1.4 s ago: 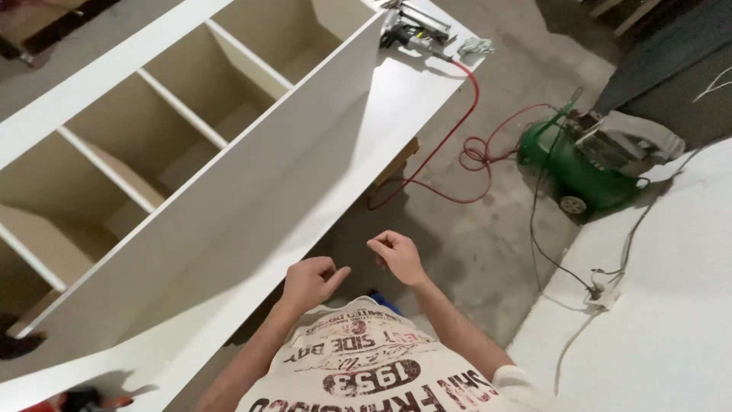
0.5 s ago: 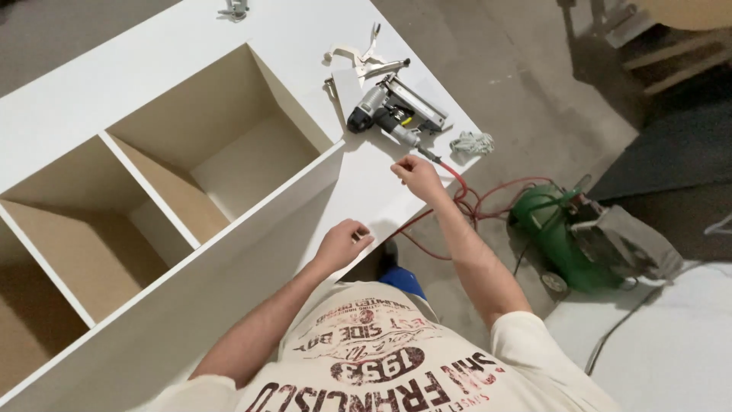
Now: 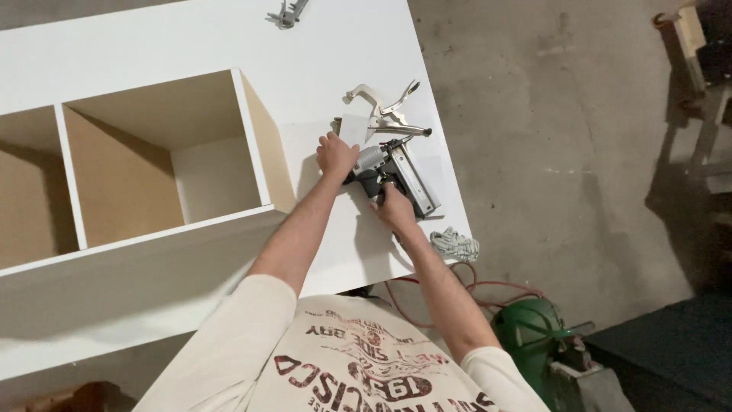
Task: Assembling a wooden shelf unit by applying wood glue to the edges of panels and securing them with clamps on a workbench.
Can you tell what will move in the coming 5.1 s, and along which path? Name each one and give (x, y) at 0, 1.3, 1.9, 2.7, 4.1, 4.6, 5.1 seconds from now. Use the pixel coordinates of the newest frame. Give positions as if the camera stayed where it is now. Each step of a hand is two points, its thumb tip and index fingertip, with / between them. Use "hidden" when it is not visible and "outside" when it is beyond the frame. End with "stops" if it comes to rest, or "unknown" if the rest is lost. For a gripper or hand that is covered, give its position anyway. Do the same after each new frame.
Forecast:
small white board with pencil writing: (352, 132) (231, 308) outside outside outside outside outside
pneumatic nail gun: (391, 177) (384, 193) (360, 219) stops
left hand: (358, 148)/(334, 140) (202, 299)/(279, 255) outside outside outside outside outside
right hand: (370, 207)/(382, 195) (353, 215)/(363, 198) outside outside outside outside outside

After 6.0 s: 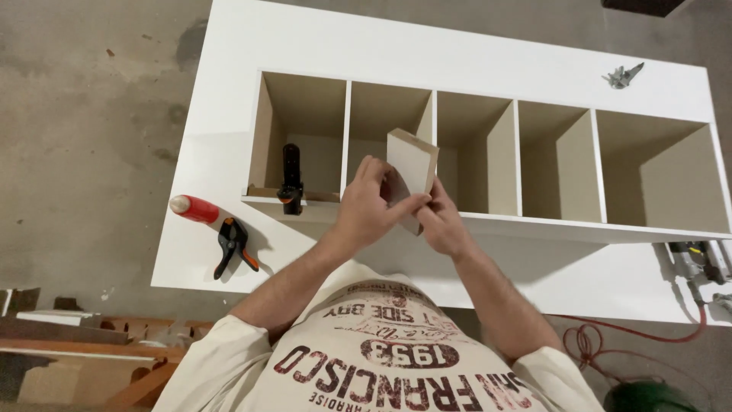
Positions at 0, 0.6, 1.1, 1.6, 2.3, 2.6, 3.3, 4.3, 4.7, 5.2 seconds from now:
small white board with pencil writing: (411, 174) (377, 161) (371, 182) (373, 193) (371, 202) (373, 202) (372, 200) stops
left hand: (427, 197)/(391, 182) (352, 209)/(348, 195) (348, 205)/(336, 182) (351, 206)/(336, 183) (339, 235)/(338, 231) (251, 206)/(232, 194) (253, 203)/(245, 198) stops
right hand: (418, 205)/(411, 168) (377, 172)/(379, 154) (371, 191)/(375, 181) (373, 215)/(369, 191) (371, 219)/(371, 202) (376, 219)/(379, 200) (373, 216)/(374, 196) (366, 212)/(361, 207) stops

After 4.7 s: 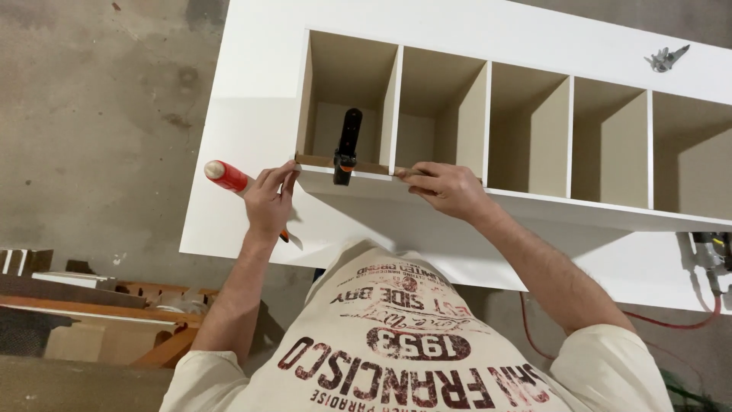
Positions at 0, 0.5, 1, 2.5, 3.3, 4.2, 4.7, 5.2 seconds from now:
small white board with pencil writing: (414, 173) (411, 174) (409, 174) (409, 173) (423, 179) (430, 175) (431, 172) (422, 174)
left hand: (296, 169)/(296, 165) (297, 171)/(293, 165) (297, 172)/(296, 169) (296, 173)/(284, 169) (403, 179)/(411, 170) (401, 185)/(405, 156) (399, 186)/(398, 160) (395, 187)/(393, 173)
right hand: (410, 187)/(406, 183) (410, 188)/(406, 184) (411, 188)/(407, 185) (406, 187)/(404, 176) (409, 190)/(413, 161) (439, 185)/(417, 174) (451, 188)/(421, 174) (438, 183)/(422, 150)

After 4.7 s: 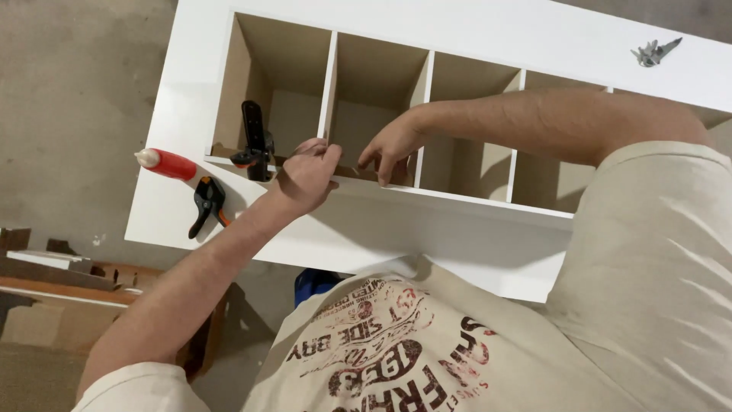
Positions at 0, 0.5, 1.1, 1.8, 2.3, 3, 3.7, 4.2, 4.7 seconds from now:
small white board with pencil writing: (366, 173) (361, 174) (375, 175) (365, 171) (361, 171) (344, 171) (359, 174) (359, 174) hidden
black and orange spring clamp: (208, 200) (208, 200) (188, 201) (349, 297) (368, 285) (359, 163) stops
left hand: (337, 186)/(335, 158) (336, 186)/(333, 171) (340, 173)/(336, 170) (333, 175)/(330, 167) (326, 182)/(323, 169) (325, 179)/(323, 167) (332, 187)/(333, 159) (399, 323)/(418, 283) (519, 378)/(511, 372)
right hand: (383, 191)/(361, 174) (372, 185)/(364, 148) (243, 253)/(244, 246) (378, 271)/(369, 268) (351, 309)/(374, 250) (375, 130)/(376, 127) (443, 252)/(454, 196) (443, 330)/(398, 278) (490, 344)/(490, 341)

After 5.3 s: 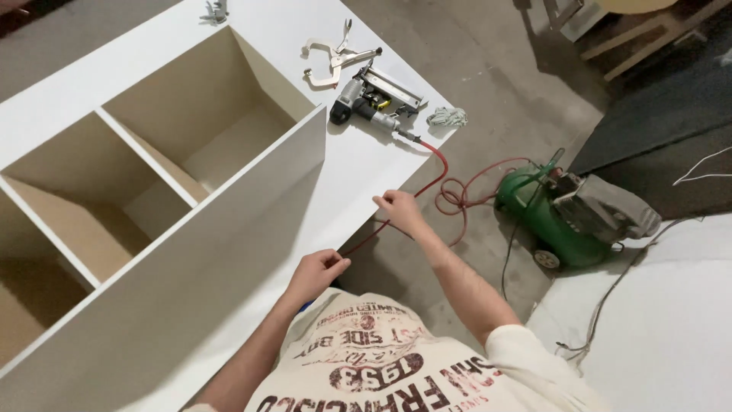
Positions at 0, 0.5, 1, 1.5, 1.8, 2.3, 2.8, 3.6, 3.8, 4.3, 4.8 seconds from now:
small plain white board: hidden (406, 74) (408, 74) (434, 47) (446, 82) (450, 179) (438, 248) (434, 262) (438, 263) (462, 286) (479, 292)
left hand: (347, 262)/(344, 267) (385, 167)/(385, 161) (385, 127)/(384, 125) (389, 125)/(388, 123) (450, 89)/(434, 71) (463, 183)/(452, 171) (406, 232)/(388, 225) (431, 262)/(384, 251) (446, 287)/(406, 278) (448, 295)/(447, 287) (469, 303)/(467, 293)
right hand: (374, 199)/(383, 207) (414, 86)/(425, 83) (405, 76)/(416, 62) (427, 59)/(436, 31) (441, 98)/(451, 58) (447, 183)/(451, 155) (438, 231)/(416, 233) (422, 246)/(433, 267) (426, 248)/(439, 264) (474, 275)/(458, 269) (464, 267)/(453, 277)

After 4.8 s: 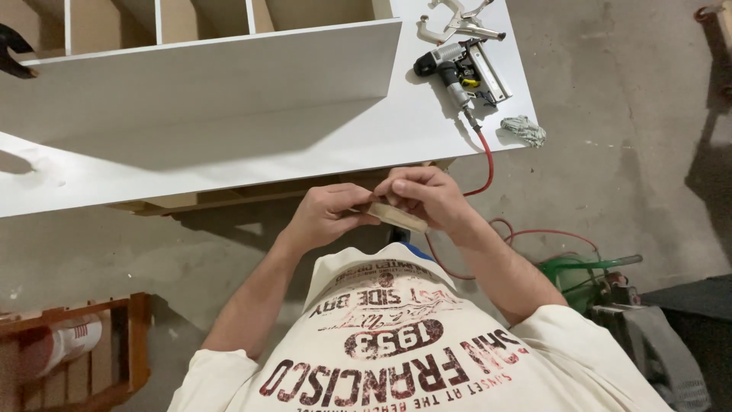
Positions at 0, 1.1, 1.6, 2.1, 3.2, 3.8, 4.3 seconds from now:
small plain white board: (392, 215) (317, 153) (345, 164) (334, 154) (358, 163) (352, 161) (355, 159)
left hand: (377, 217)/(379, 202) (301, 137)/(309, 140) (326, 154)/(335, 162) (329, 160)/(321, 147) (359, 172)/(360, 157) (364, 181)/(377, 171) (366, 168)/(371, 153)
right hand: (395, 185)/(381, 190) (408, 171)/(398, 169) (377, 185)/(379, 185) (421, 155)/(409, 152) (384, 152)/(373, 147) (429, 141)/(393, 143) (372, 178)/(384, 150)

